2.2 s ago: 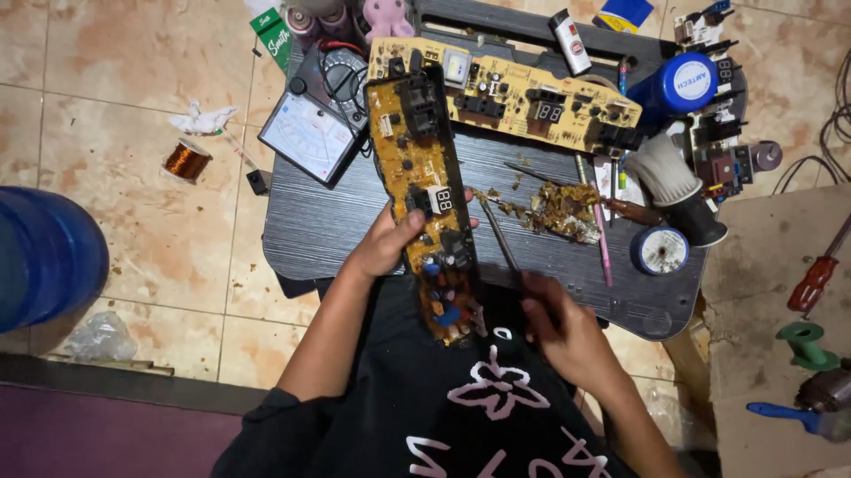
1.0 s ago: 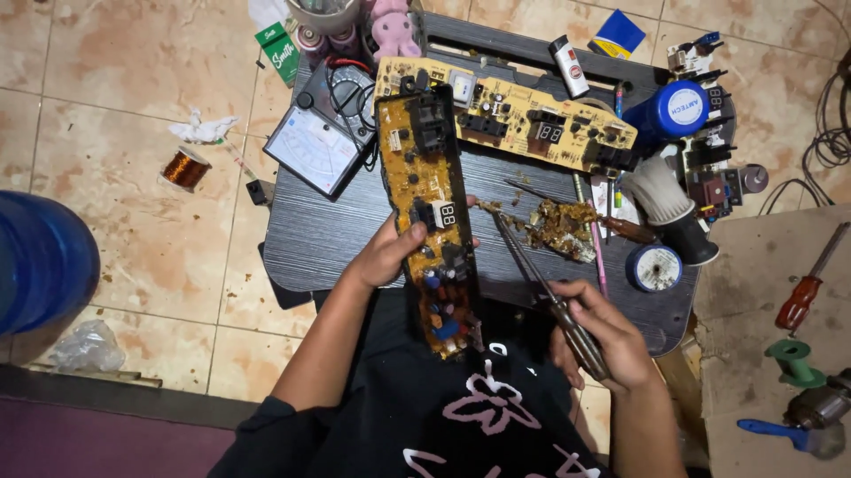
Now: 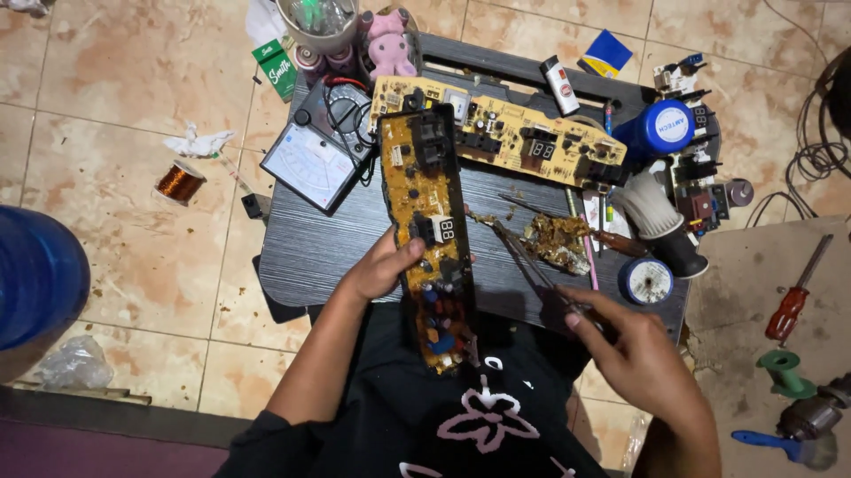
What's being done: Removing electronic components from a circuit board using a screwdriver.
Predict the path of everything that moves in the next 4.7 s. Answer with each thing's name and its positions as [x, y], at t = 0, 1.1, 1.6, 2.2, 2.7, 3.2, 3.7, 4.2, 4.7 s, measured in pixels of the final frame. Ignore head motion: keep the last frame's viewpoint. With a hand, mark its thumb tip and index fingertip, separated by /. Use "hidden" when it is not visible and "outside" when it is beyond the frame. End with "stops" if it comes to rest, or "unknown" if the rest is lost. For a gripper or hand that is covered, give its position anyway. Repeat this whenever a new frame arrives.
amber circuit board in black plastic tray: [428, 238] [362, 214] [390, 221] [413, 236] [421, 239] [423, 235] [422, 236] [423, 235] [410, 232]
long screwdriver with brown handle: [561, 295] [499, 286] [480, 276] [481, 280] [491, 293] [487, 287] [477, 274] [494, 276] [485, 273]
left hand: [423, 244]/[441, 204] [298, 216]/[354, 163] [346, 227]/[381, 194] [383, 244]/[404, 225] [388, 249]/[398, 222] [392, 249]/[386, 231] [395, 246]/[404, 218] [388, 238]/[407, 221] [376, 252]/[406, 189]
right hand: [573, 320]/[558, 292] [515, 328]/[523, 268] [494, 318]/[498, 278] [503, 316]/[501, 273] [509, 327]/[503, 291] [499, 314]/[494, 279] [489, 298]/[489, 267] [511, 306]/[511, 273] [500, 302]/[493, 270]

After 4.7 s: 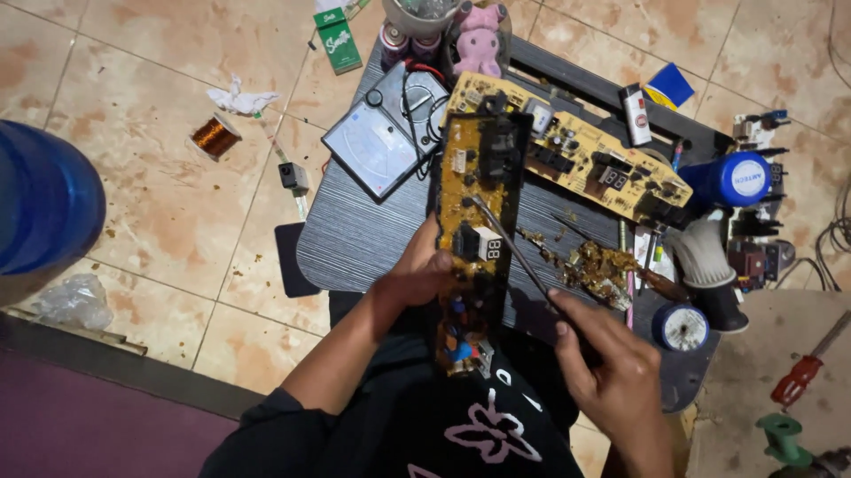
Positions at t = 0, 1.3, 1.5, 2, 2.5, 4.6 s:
amber circuit board in black plastic tray: [476, 240] [438, 217] [416, 196] [413, 199] [448, 182] [447, 203]
long screwdriver with brown handle: [549, 297] [561, 311] [587, 304] [631, 309] [621, 305] [547, 302]
left hand: [446, 257]/[472, 194] [395, 211]/[426, 187] [357, 195]/[390, 161] [336, 235]/[390, 291] [413, 234]/[443, 158] [432, 219]/[413, 157]
right hand: [561, 330]/[559, 296] [604, 375]/[581, 325] [586, 436]/[610, 325] [610, 425]/[658, 333] [620, 390]/[642, 328] [544, 319]/[541, 296]

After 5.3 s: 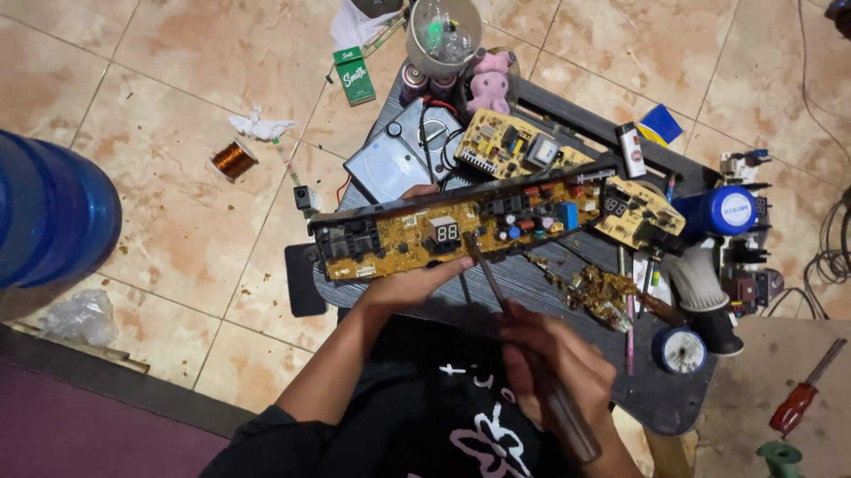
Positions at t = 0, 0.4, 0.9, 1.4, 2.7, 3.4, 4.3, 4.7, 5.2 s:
amber circuit board in black plastic tray: [460, 230] [463, 227] [459, 220] [457, 233] [455, 230] [414, 230] [424, 220] [412, 219] [413, 219]
long screwdriver with brown handle: [521, 339] [509, 349] [500, 317] [502, 328] [572, 334] [570, 372] [536, 347] [543, 331] [525, 336]
left hand: [469, 257]/[457, 245] [469, 256]/[437, 189] [467, 258]/[438, 267] [471, 262]/[437, 198] [466, 261]/[433, 192] [365, 224]/[437, 192] [367, 237]/[410, 223] [378, 225]/[432, 202] [377, 226]/[438, 203]
right hand: [511, 348]/[504, 335] [491, 349]/[494, 339] [480, 326]/[486, 312] [485, 348]/[496, 319] [575, 344]/[560, 329] [582, 387]/[566, 371] [524, 350]/[522, 342] [538, 335]/[531, 325] [508, 346]/[509, 342]

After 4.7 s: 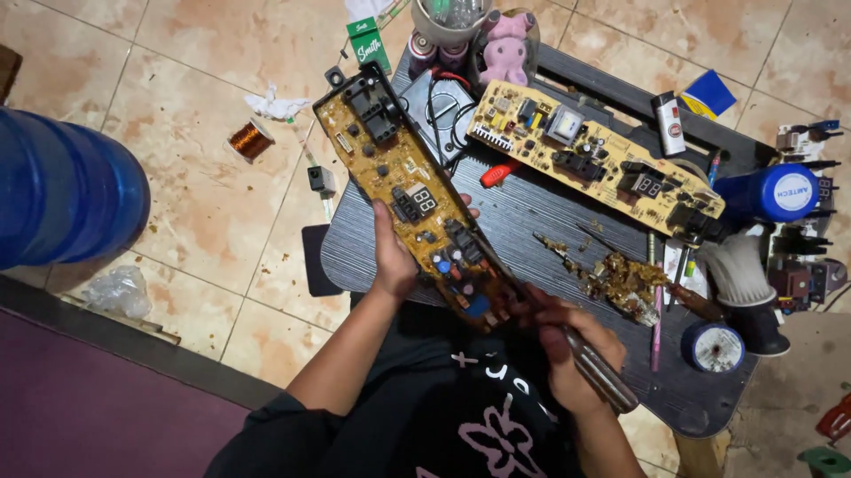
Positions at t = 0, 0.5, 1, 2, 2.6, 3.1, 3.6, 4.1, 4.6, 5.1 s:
amber circuit board in black plastic tray: [415, 199] [416, 199] [417, 203] [433, 207] [438, 205] [438, 204] [437, 204] [434, 208] [435, 209] [444, 211]
long screwdriver with brown handle: [552, 323] [531, 327] [544, 312] [561, 282] [530, 326] [511, 308] [494, 306] [490, 310] [508, 309] [530, 323]
left hand: [378, 206]/[438, 181] [376, 207]/[445, 182] [381, 212]/[441, 186] [398, 215]/[411, 205] [391, 213]/[403, 199] [393, 213]/[408, 199] [407, 234]/[401, 209] [392, 213]/[404, 196] [393, 212]/[406, 198] [394, 207]/[415, 184]
right hand: [546, 327]/[539, 316] [513, 337]/[514, 332] [549, 325]/[538, 310] [576, 277]/[558, 286] [515, 317]/[513, 307] [493, 312]/[495, 294] [470, 310]/[479, 294] [470, 318]/[471, 305] [487, 325]/[488, 311] [517, 337]/[518, 324]

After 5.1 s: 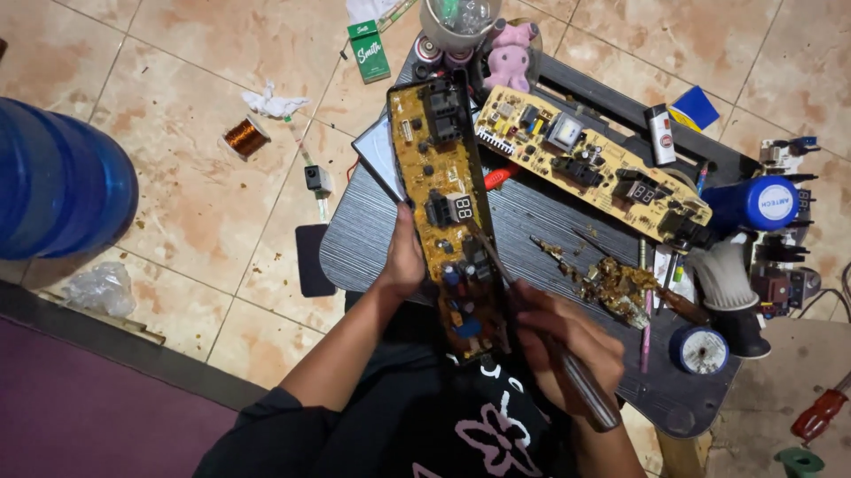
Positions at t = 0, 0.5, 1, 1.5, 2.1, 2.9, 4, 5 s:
amber circuit board in black plastic tray: [447, 214] [447, 214] [444, 216] [449, 219] [453, 221] [457, 220] [465, 224] [464, 224]
long screwdriver with brown handle: [535, 323] [536, 323] [527, 324] [529, 298] [509, 273] [525, 277] [523, 288] [520, 289]
left hand: [399, 207]/[418, 187] [400, 213]/[403, 202] [401, 213]/[428, 194] [407, 212]/[441, 192] [417, 223]/[430, 235] [414, 216]/[441, 195] [408, 237]/[426, 207] [421, 225]/[427, 204]
right hand: [522, 336]/[523, 323] [520, 324]/[516, 318] [506, 332]/[514, 319] [513, 311]/[514, 302] [496, 292]/[495, 284] [516, 290]/[516, 280] [504, 289]/[502, 283] [499, 291]/[502, 280]

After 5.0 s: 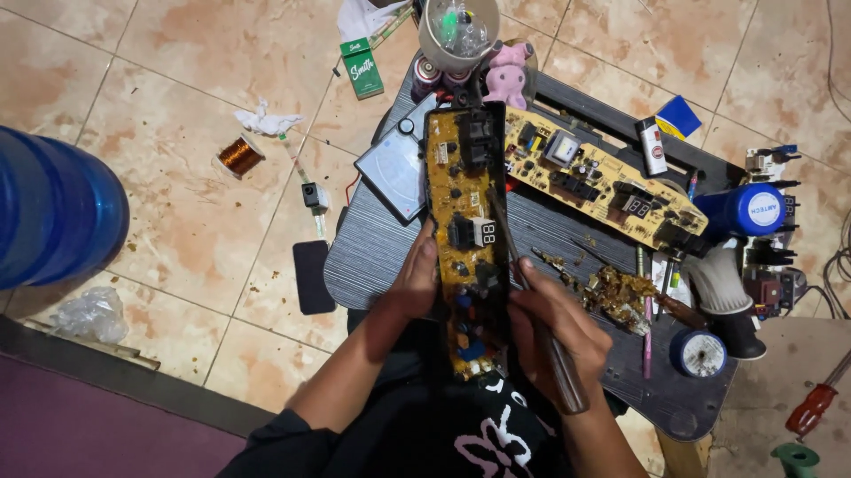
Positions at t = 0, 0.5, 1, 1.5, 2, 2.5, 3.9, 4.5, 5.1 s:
long screwdriver with brown handle: [533, 305] [521, 296] [537, 297] [544, 293] [530, 295] [545, 300] [618, 325] [595, 352] [637, 362]
left hand: [429, 242]/[430, 220] [432, 244]/[431, 219] [433, 244]/[431, 220] [433, 244]/[431, 221] [431, 245]/[429, 220] [436, 244]/[447, 209] [435, 244]/[471, 207] [429, 242]/[463, 202] [434, 245]/[470, 211]
right hand: [512, 307]/[515, 297] [494, 306]/[498, 292] [519, 305]/[520, 296] [526, 301]/[527, 288] [509, 291]/[510, 287] [535, 309]/[532, 301] [638, 330]/[632, 323] [584, 360]/[589, 353] [630, 373]/[635, 357]

